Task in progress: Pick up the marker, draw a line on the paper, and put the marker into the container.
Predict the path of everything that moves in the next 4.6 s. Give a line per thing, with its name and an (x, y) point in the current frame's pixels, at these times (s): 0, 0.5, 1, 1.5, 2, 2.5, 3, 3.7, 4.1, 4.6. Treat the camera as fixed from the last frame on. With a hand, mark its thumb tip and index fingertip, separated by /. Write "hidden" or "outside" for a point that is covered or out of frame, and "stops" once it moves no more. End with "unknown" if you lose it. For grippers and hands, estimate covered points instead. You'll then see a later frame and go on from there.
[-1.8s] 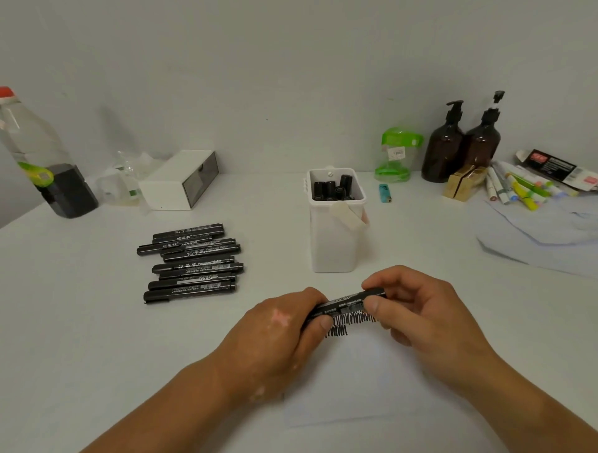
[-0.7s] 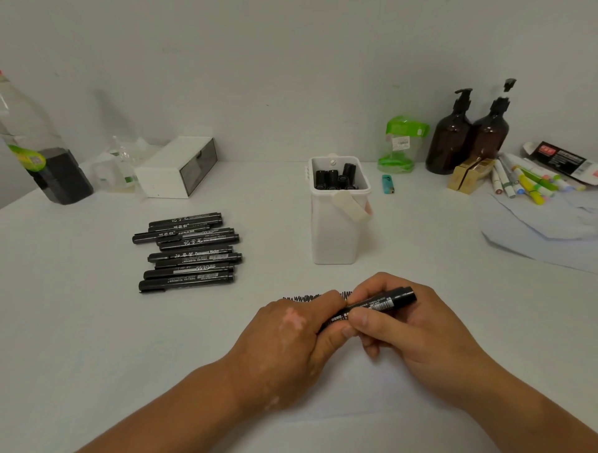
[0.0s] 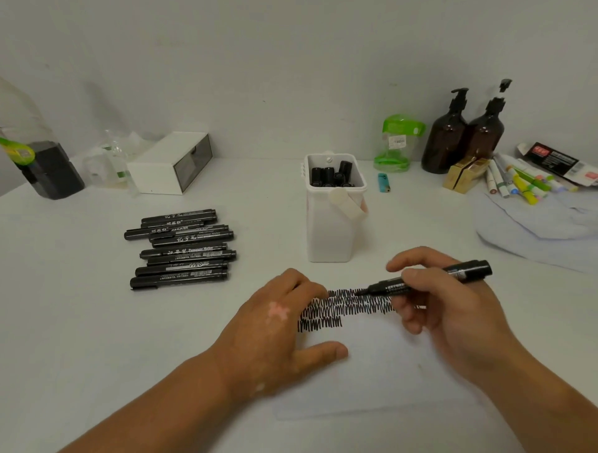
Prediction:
black marker: (425, 279) (389, 300) (388, 303) (391, 304) (393, 299) (415, 285) (407, 276) (364, 292) stops
left hand: (351, 352)/(335, 293) (345, 365)/(335, 296) (345, 365)/(334, 295) (346, 365)/(335, 296) (346, 365)/(334, 295) (302, 305)/(321, 279) (308, 297)/(311, 267) (315, 297)/(321, 286) (314, 294)/(324, 287) (320, 288)/(326, 283)
right hand: (402, 281)/(390, 282) (358, 311)/(355, 309) (361, 316)/(353, 306) (362, 315)/(357, 308) (362, 307)/(361, 304) (380, 293)/(383, 295) (397, 276)/(392, 279) (364, 304)/(357, 285) (367, 300)/(356, 278) (362, 301)/(355, 279)

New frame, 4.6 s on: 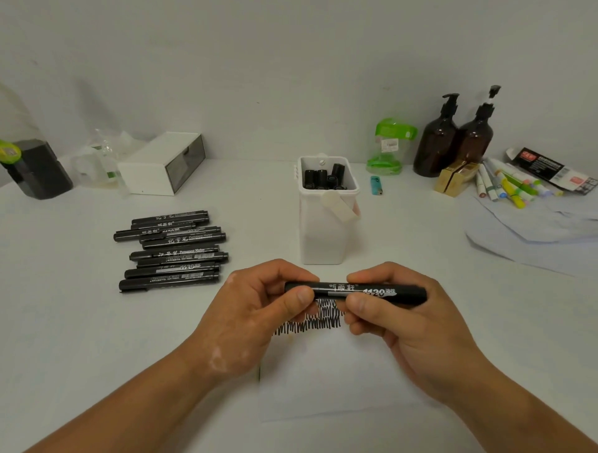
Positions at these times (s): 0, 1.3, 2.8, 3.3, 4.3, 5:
black marker: (355, 292) (352, 143) hidden hidden hidden hidden
black marker: (169, 281) (169, 281) (169, 281) (169, 281) (288, 294) (342, 290)
left hand: (312, 291)/(318, 286) (284, 284)/(282, 266) (279, 285)/(279, 280) (239, 280)/(244, 273) (284, 303)/(289, 294) (326, 301)/(320, 308)
right hand: (353, 303)/(346, 282) (399, 91)/(398, 83) (372, 238)/(380, 247) (362, 306)/(368, 316) (355, 307)/(357, 290) (353, 301)/(350, 280)

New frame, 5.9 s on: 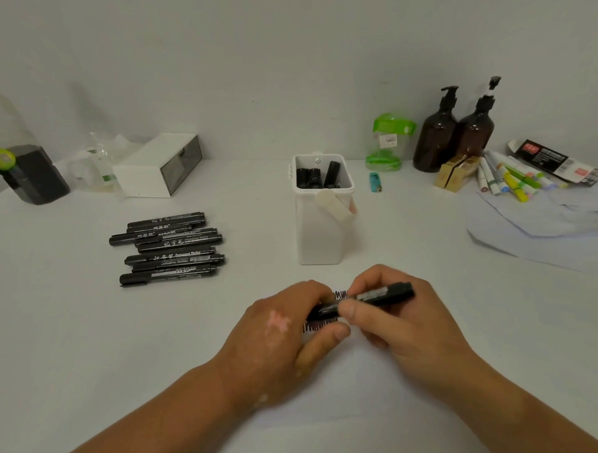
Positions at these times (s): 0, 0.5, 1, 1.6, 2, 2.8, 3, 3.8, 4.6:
black marker: (364, 300) (385, 297) (379, 303) (382, 299) (385, 301) (411, 281) (409, 277) (362, 294) (351, 292)
left hand: (348, 322)/(338, 303) (338, 357)/(329, 301) (337, 359)/(327, 299) (337, 359)/(327, 298) (338, 359)/(327, 298) (282, 307)/(306, 275) (288, 295)/(289, 257) (315, 306)/(326, 295) (306, 282)/(307, 300)
right hand: (342, 307)/(353, 304) (353, 308)/(354, 307) (350, 314)/(347, 307) (353, 310)/(353, 308) (357, 314)/(356, 309) (378, 289)/(383, 292) (377, 281)/(384, 283) (369, 297)/(354, 285) (354, 295)/(340, 279)

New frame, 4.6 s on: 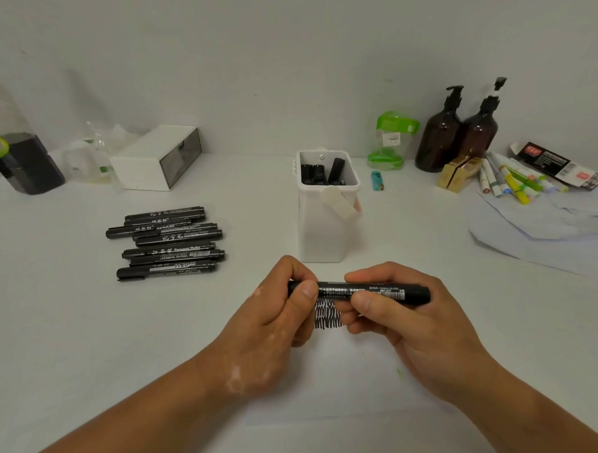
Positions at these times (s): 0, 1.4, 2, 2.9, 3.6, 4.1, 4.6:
black marker: (360, 292) (314, 270) (348, 133) (328, 172) hidden hidden hidden
black marker: (166, 270) (166, 270) (166, 270) (166, 270) (166, 270) (163, 270) (189, 282)
left hand: (311, 280)/(311, 298) (313, 299)/(309, 285) (280, 276)/(282, 264) (282, 277)/(285, 270) (273, 278)/(276, 274) (162, 272)/(167, 253) (172, 290)/(180, 282)
right hand: (361, 295)/(345, 278) (340, 252)/(345, 236) (355, 88)/(358, 83) (330, 153)/(322, 162) (363, 289)/(357, 296) (358, 297)/(358, 307) (363, 299)/(361, 308)

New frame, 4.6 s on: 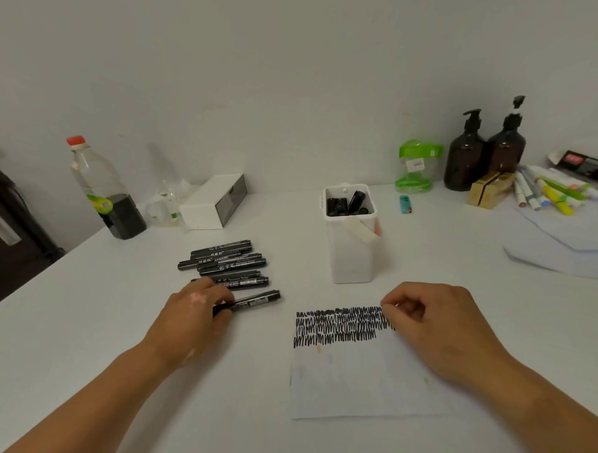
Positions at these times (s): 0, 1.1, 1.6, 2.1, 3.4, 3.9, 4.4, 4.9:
black marker: (241, 303) (370, 304) (381, 306) (404, 295) (402, 306) (407, 304) (417, 297) (424, 281)
left hand: (228, 309)/(234, 303) (362, 314)/(358, 321) (371, 324)/(365, 316) (369, 361)/(361, 312) (363, 359)/(356, 308) (364, 360)/(356, 308) (358, 348)/(348, 296) (322, 306)/(323, 279)
right hand: (387, 313)/(385, 321) (360, 313)/(354, 308) (363, 312)/(367, 309) (384, 304)/(379, 300) (381, 316)/(380, 313) (385, 314)/(386, 313) (395, 309)/(397, 309) (399, 287)/(406, 286)

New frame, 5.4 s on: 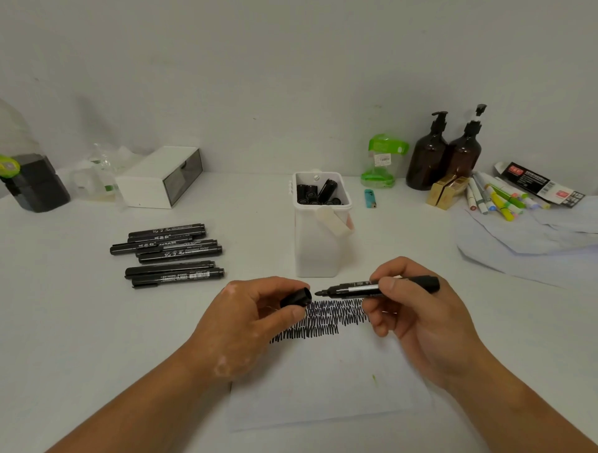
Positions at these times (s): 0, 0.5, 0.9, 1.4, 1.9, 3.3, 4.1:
black marker: (377, 288) (335, 303) (336, 301) (309, 284) (310, 306) (322, 190) hidden
left hand: (303, 312)/(311, 287) (303, 296)/(305, 306) (303, 294)/(302, 303) (309, 299)/(322, 279) (310, 312)/(314, 303) (279, 287)/(274, 281) (275, 288)/(273, 289)
right hand: (381, 285)/(373, 286) (347, 312)/(340, 306) (350, 310)/(345, 307) (340, 301)/(342, 300) (335, 294)/(335, 281) (319, 176)/(321, 175) (368, 206)/(364, 213)

